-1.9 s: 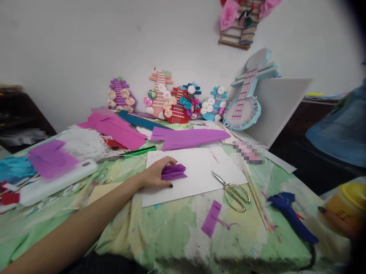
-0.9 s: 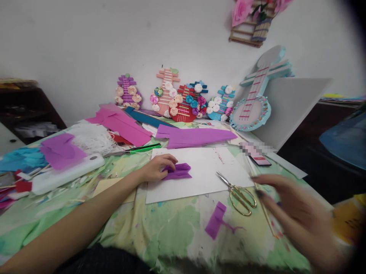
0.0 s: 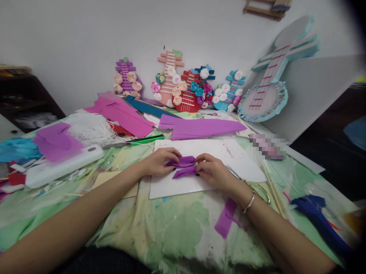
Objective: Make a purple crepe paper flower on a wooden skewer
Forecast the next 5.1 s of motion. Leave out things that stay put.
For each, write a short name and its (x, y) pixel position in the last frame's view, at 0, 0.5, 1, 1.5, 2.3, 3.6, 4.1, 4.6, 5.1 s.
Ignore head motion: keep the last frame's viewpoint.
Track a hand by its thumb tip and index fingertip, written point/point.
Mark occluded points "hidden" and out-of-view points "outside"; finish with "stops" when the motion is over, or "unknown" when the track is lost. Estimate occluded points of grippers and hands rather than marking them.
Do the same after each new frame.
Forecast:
pleated purple crepe paper: (184, 166) (185, 165) (187, 166) (185, 165) (184, 165) (183, 168) (184, 167) (187, 167) (196, 170)
left hand: (175, 167)/(181, 166) (181, 163)/(187, 161) (186, 174)/(189, 167) (181, 168)/(186, 159) (180, 166)/(183, 165) (182, 170)/(185, 168) (179, 168)/(183, 168) (184, 166)/(185, 168) (186, 167)/(192, 168)
right hand: (200, 171)/(195, 174) (198, 167)/(194, 170) (199, 166)/(191, 160) (199, 167)/(194, 165) (197, 165)/(190, 163) (193, 170)/(187, 164) (193, 168)/(189, 169) (193, 167)/(192, 168) (196, 167)/(194, 172)

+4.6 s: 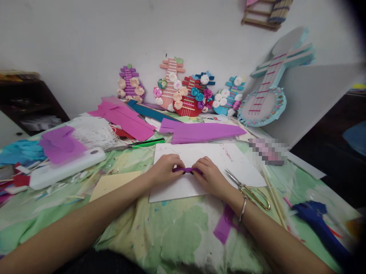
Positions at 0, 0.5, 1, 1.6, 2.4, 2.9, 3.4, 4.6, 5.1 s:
pleated purple crepe paper: (187, 170) (195, 174) (203, 159) (197, 171) (196, 158) (193, 160) (193, 161) (193, 165) (191, 161)
left hand: (183, 170)/(185, 172) (185, 171)/(192, 172) (183, 152)/(182, 154) (193, 163)/(193, 166) (198, 167)/(195, 172) (197, 167)/(195, 166) (196, 165)/(195, 167) (194, 165)/(192, 166) (192, 162)/(190, 164)
right hand: (193, 171)/(191, 172) (195, 171)/(193, 176) (206, 158)/(206, 154) (195, 165)/(189, 167) (200, 167)/(193, 164) (200, 167)/(193, 164) (199, 164)/(198, 161) (208, 155)/(203, 159) (194, 168)/(190, 165)

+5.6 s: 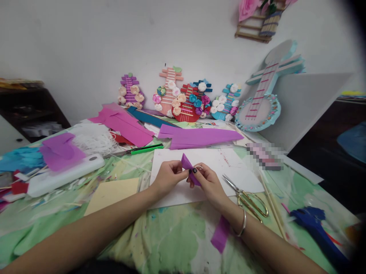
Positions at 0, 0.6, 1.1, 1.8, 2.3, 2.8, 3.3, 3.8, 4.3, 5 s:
pleated purple crepe paper: (190, 170) (210, 159) (255, 140) (281, 140) (225, 146) (191, 172) (180, 187) (185, 183) (195, 171) (186, 185)
white string: (197, 167) (197, 164) (195, 140) (196, 138) (183, 165) (204, 168) (188, 180) (188, 176) (197, 173) (192, 178)
left hand: (191, 171)/(185, 175) (187, 168)/(187, 171) (140, 140)/(139, 142) unknown
right hand: (194, 169)/(193, 174) (214, 156)/(213, 159) (258, 142)/(261, 144) (283, 143)/(288, 144) (230, 147)/(229, 149) (199, 174)/(198, 179) (189, 186)/(188, 188) (190, 183)/(188, 186) (198, 170)/(198, 172) (195, 182)/(193, 182)

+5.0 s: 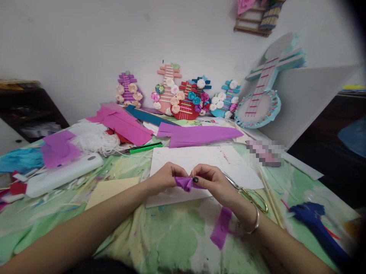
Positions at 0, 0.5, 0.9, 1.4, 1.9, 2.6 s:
pleated purple crepe paper: (185, 183) (188, 193) stops
white string: (191, 176) (189, 184) (192, 180) (190, 185) (190, 186) (185, 186)
left hand: (189, 184)/(188, 185) (190, 186)/(190, 186) (190, 182)/(193, 183) (188, 187)/(191, 188) (187, 187)/(189, 190) (182, 188)/(187, 188)
right hand: (193, 180)/(192, 180) (195, 183)/(191, 185) (193, 182)/(193, 179) (191, 185)/(191, 182) (190, 183)/(189, 182) (191, 189)/(193, 188)

